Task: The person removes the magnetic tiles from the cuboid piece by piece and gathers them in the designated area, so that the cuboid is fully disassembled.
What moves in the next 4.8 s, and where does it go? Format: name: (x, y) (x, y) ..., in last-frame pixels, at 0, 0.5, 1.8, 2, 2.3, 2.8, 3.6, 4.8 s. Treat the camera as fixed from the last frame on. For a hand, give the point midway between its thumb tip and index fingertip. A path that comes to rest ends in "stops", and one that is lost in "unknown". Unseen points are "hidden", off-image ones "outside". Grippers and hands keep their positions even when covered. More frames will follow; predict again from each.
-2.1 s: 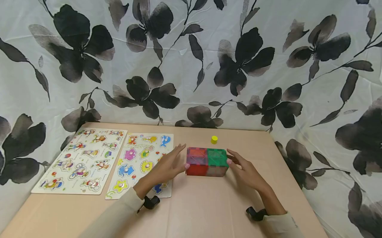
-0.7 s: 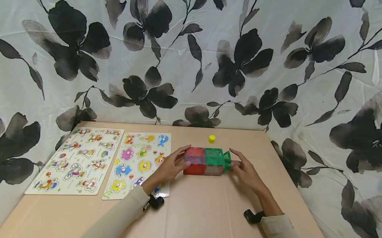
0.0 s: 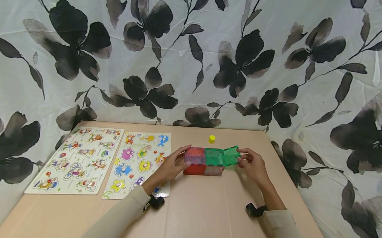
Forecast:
green square magnetic tile: (214, 157) (214, 157) (214, 156) (214, 156) (214, 154) (231, 146) (248, 153) (248, 154)
right hand: (236, 156) (236, 151) (219, 161) (219, 160) (220, 155) (241, 148) (257, 154) (221, 170)

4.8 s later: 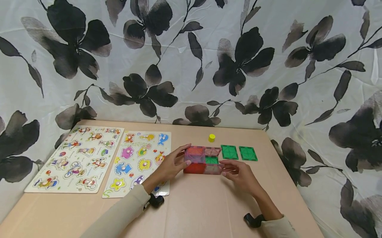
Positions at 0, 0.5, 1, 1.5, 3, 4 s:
pink square magnetic tile: (214, 169) (215, 176) (235, 168) (259, 156) (266, 154) (266, 155)
right hand: (221, 169) (221, 171) (243, 165) (268, 156) (273, 152) (217, 148)

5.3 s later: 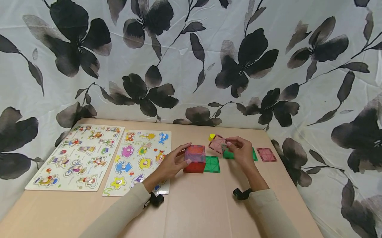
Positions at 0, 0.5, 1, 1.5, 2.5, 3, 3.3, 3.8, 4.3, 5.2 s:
pink square magnetic tile: (218, 144) (228, 159) (232, 172) (232, 175) (236, 183) stops
green square magnetic tile: (212, 164) (212, 164) (212, 164) (212, 164) (211, 165) (212, 165) (213, 167) (216, 172) (234, 170) (255, 174)
right hand: (226, 142) (236, 154) (238, 165) (237, 167) (210, 163) (211, 166) (214, 166) (220, 169) (240, 168) (260, 172)

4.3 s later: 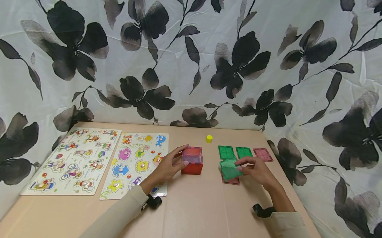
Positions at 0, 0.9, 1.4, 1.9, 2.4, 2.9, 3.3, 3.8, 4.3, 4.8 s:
green square magnetic tile: (230, 169) (251, 173) (249, 174) stops
pink square magnetic tile: (192, 155) (192, 155) (192, 155) (192, 155) (192, 155) (192, 155) (191, 154) (191, 153) (193, 149) (209, 149)
right hand: (237, 168) (257, 172) (256, 172) (237, 167) (209, 163) (197, 161) (196, 160) (196, 153) (200, 151) (216, 152)

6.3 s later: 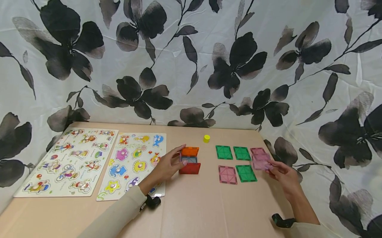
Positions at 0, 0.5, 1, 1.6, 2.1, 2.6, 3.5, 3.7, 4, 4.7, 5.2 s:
pink square magnetic tile: (263, 161) (267, 170) stops
red square magnetic tile: (189, 169) (189, 169) (189, 169) (189, 169) (189, 169) (189, 169) (220, 194) (227, 199) stops
right hand: (269, 165) (276, 173) (276, 173) (251, 167) (211, 171) (195, 172) (226, 189) (233, 192) (237, 194) (203, 162) (195, 151)

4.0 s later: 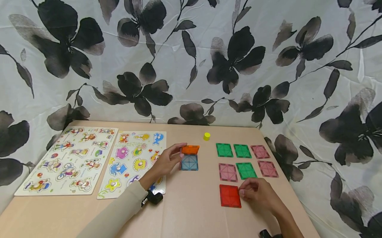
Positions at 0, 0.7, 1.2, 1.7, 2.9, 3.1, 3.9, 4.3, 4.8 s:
orange square magnetic tile: (190, 150) (190, 150) (190, 147) (196, 144) (254, 193) stops
pink square magnetic tile: hidden hidden hidden hidden (181, 158) (181, 158) (178, 159) (175, 159) (173, 161)
left hand: (184, 150) (184, 152) (185, 152) (184, 152) (184, 152) (185, 152) (180, 151) (176, 155) (173, 161)
right hand: (239, 192) (203, 160) (196, 149) (202, 143) (261, 188) (262, 190) (217, 168) (190, 162) (187, 164)

